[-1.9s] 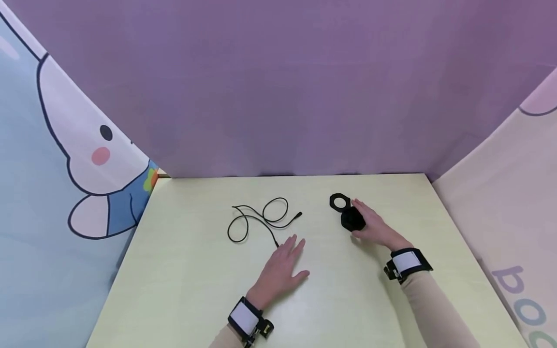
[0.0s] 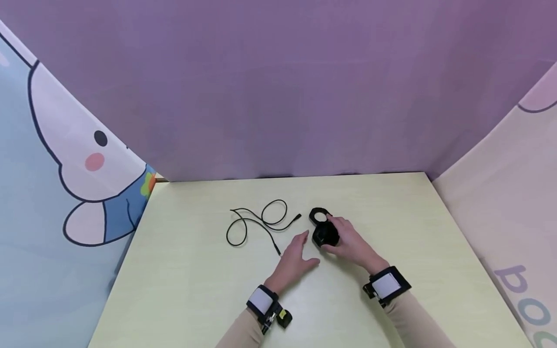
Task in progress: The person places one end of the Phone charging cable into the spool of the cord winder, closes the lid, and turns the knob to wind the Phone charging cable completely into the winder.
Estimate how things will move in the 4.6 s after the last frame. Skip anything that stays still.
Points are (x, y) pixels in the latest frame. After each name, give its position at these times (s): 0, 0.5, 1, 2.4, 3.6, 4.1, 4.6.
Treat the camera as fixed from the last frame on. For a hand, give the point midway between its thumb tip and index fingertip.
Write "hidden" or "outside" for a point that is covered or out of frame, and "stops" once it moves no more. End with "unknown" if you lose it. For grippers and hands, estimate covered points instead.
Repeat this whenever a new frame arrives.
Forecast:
black hexagonal cord winder: (324, 230) (317, 238) stops
right hand: (324, 231) (316, 241) stops

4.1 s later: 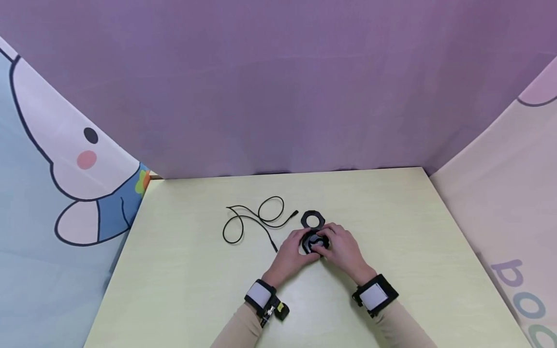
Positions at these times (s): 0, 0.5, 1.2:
left hand: (313, 241) (312, 240) (281, 217)

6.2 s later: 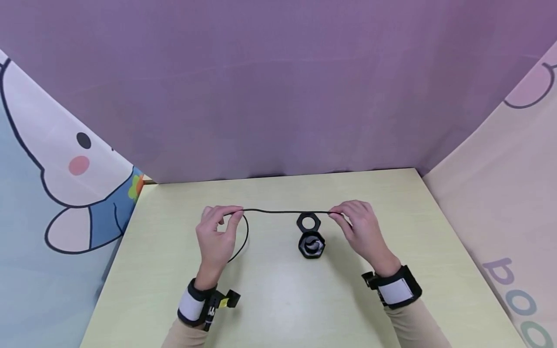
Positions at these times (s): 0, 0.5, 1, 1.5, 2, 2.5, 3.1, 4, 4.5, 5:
black phone charging cable: (265, 211) (266, 209) (266, 208) (259, 209) (262, 208) (261, 213) (261, 210) (262, 225) (261, 237) (260, 241)
left hand: (240, 210) (228, 206) (219, 206) (180, 205) (181, 202) (178, 203) (182, 205) (214, 222) (227, 238) (240, 241)
right hand: (329, 214) (341, 214) (353, 214) (376, 219) (387, 223) (386, 238) (391, 225) (380, 222) (369, 222) (353, 221)

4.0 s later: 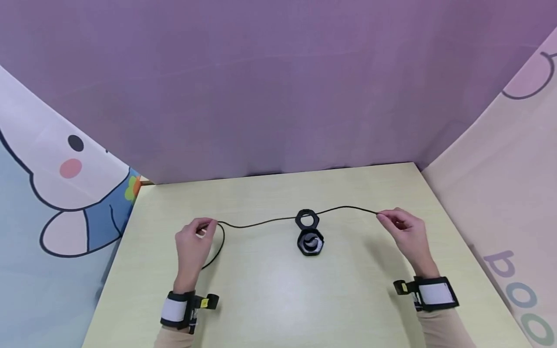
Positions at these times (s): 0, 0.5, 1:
black phone charging cable: (259, 223) (259, 236) (258, 239)
left hand: (212, 222) (226, 238) (239, 240)
right hand: (378, 217) (367, 218) (351, 217)

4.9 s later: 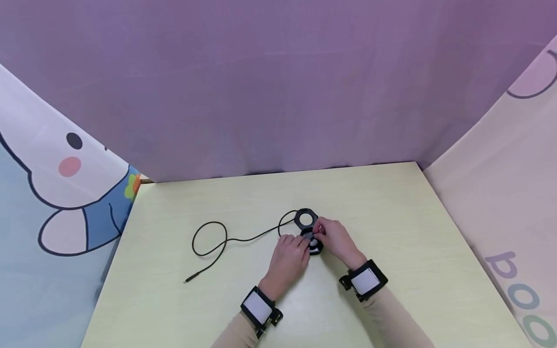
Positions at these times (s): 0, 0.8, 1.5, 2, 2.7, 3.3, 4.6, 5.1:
right hand: (314, 235) (313, 236) (319, 239) (319, 240) (320, 240) (313, 238) (307, 247) (307, 246)

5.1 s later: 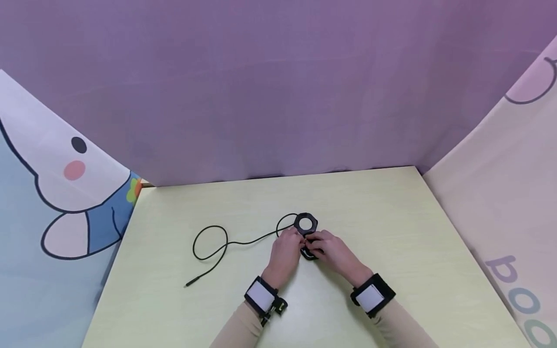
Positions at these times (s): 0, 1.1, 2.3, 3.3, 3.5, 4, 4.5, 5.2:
left hand: (303, 244) (307, 253) (307, 256) (308, 245) stops
right hand: (307, 249) (307, 249) (309, 251) (309, 251) (308, 252) (305, 248) (301, 232) (303, 217)

